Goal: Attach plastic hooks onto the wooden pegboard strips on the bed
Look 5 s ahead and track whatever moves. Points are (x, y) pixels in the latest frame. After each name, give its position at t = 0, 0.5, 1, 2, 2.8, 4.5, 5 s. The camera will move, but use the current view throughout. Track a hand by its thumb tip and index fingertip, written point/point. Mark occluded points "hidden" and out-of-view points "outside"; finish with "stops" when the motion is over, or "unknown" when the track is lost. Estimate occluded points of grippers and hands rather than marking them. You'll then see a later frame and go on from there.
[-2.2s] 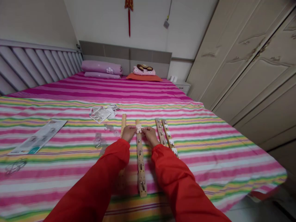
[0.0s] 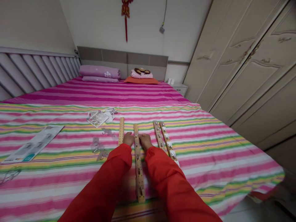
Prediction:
wooden pegboard strip with hooks: (139, 162) (140, 174) stops
clear plastic adhesive hook: (136, 136) (137, 146) stops
clear plastic adhesive hook: hidden hidden hidden (106, 131) (133, 153) (138, 133) (137, 135)
left hand: (135, 137)/(132, 132) (136, 146)/(134, 142) (121, 139)/(123, 136) (107, 133)/(109, 127) (128, 159)/(134, 160) (138, 132)/(136, 133) (135, 136)/(135, 135)
right hand: (138, 136)/(137, 136) (139, 145)/(139, 148) (142, 143)/(141, 147) (144, 141)/(142, 144) (134, 141)/(132, 142) (140, 134)/(141, 134) (138, 135)/(140, 136)

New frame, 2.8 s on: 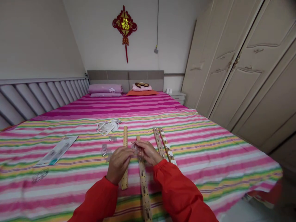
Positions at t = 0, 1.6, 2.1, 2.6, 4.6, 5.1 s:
clear plastic adhesive hook: (135, 149) (139, 138) (139, 140) stops
left hand: (131, 154)/(136, 155) (140, 137)/(138, 138) (138, 141)/(137, 140) (138, 143)/(137, 141) (142, 142)/(141, 137) (139, 142)/(137, 135)
right hand: (135, 141)/(134, 143) (141, 138)/(142, 138) (140, 140)/(142, 141) (140, 141)/(141, 140) (137, 142)/(136, 139) (141, 140)/(142, 140)

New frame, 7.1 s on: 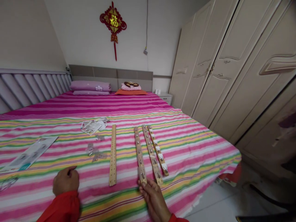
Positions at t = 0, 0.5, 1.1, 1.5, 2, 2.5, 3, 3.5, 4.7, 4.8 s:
light wooden pegboard strip: (113, 154) (113, 154) (113, 154) (113, 154) (113, 154) (113, 154) (112, 152) (117, 160) (117, 162) (117, 162)
clear plastic adhesive hook: hidden hidden hidden hidden hidden (96, 158) (96, 158) (96, 158) (99, 162) (108, 167)
left hand: (76, 171)/(76, 167) (74, 170)/(75, 166) (74, 170)/(76, 167) (74, 170)/(75, 167) (73, 169)/(76, 167) (72, 171)/(76, 167) (72, 172)/(76, 168) (75, 171)/(79, 168) (96, 168)/(94, 167) (103, 171)/(102, 171)
right hand: (142, 182)/(141, 178) (146, 180)/(145, 178) (147, 184)/(148, 181) (147, 183)/(146, 180) (147, 181)/(148, 177) (120, 189)/(123, 184) (113, 175)/(119, 157) (118, 185)/(128, 167) (119, 169)/(117, 169) (120, 168)/(118, 167)

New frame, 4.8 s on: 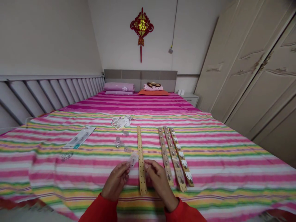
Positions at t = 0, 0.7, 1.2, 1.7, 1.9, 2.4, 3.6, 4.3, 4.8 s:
clear plastic adhesive hook: (133, 161) (142, 176) (146, 174) (147, 183) (145, 184) (145, 184) (143, 182) stops
left hand: (130, 163)/(129, 163) (139, 172)/(139, 166) (141, 168)/(138, 166) (140, 174)/(140, 179) (140, 173)/(143, 179) (144, 177)/(144, 181) (142, 175)/(140, 172) (145, 174)/(142, 177) (147, 171)/(139, 176)
right hand: (145, 164)/(142, 163) (145, 177)/(144, 173) (150, 177)/(150, 178) (147, 181)/(149, 182) (146, 180)/(149, 182) (146, 179)/(150, 182) (145, 180)/(148, 183) (143, 183)/(145, 186) (140, 183)/(143, 184)

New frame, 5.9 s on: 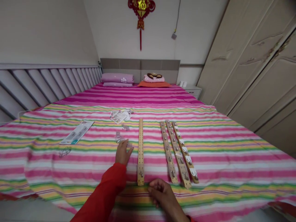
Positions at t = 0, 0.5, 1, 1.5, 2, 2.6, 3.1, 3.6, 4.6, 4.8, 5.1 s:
clear plastic adhesive hook: (129, 145) (124, 153) (137, 162) (140, 157) stops
clear plastic adhesive hook: hidden hidden hidden hidden hidden (120, 140) (120, 140) (120, 140) (118, 139) (120, 141) (134, 146)
left hand: (133, 147)/(130, 140) (122, 150)/(127, 147) (136, 154)/(141, 160) (141, 152)/(139, 154) (142, 155)/(139, 155) (140, 155)/(137, 154) (140, 157)/(140, 153) (142, 159)/(141, 153) (119, 142)/(117, 143) (121, 144)/(119, 144) (132, 150)/(130, 148)
right hand: (147, 187)/(150, 187) (144, 167)/(145, 171) (142, 159)/(141, 158) (142, 152)/(144, 156) (143, 154)/(145, 156) (143, 154)/(146, 157) (144, 155)/(142, 152) (142, 159)/(139, 153) (145, 157)/(145, 156) (147, 156)/(146, 156) (145, 152)/(145, 154)

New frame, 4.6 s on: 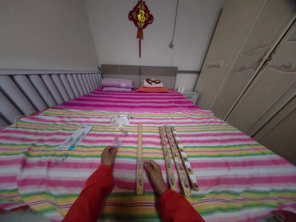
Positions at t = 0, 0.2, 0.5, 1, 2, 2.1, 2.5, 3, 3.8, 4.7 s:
clear plastic adhesive hook: (117, 144) (119, 147) (133, 152) (139, 159) (140, 153) stops
left hand: (117, 148)/(116, 149) (119, 149)/(117, 150) (130, 156)/(129, 154) (137, 160)/(135, 157) (138, 151)/(138, 151) (138, 151)/(137, 152) (139, 151)/(137, 151) (138, 152)/(138, 148) (139, 154)/(140, 151) (128, 150)/(129, 145)
right hand: (144, 163)/(144, 162) (146, 162)/(145, 162) (144, 158)/(144, 160) (143, 156)/(143, 158) (142, 150)/(143, 150) (142, 150)/(143, 150) (143, 150)/(143, 150) (142, 150)/(142, 148) (142, 153)/(138, 148) (144, 155)/(142, 148)

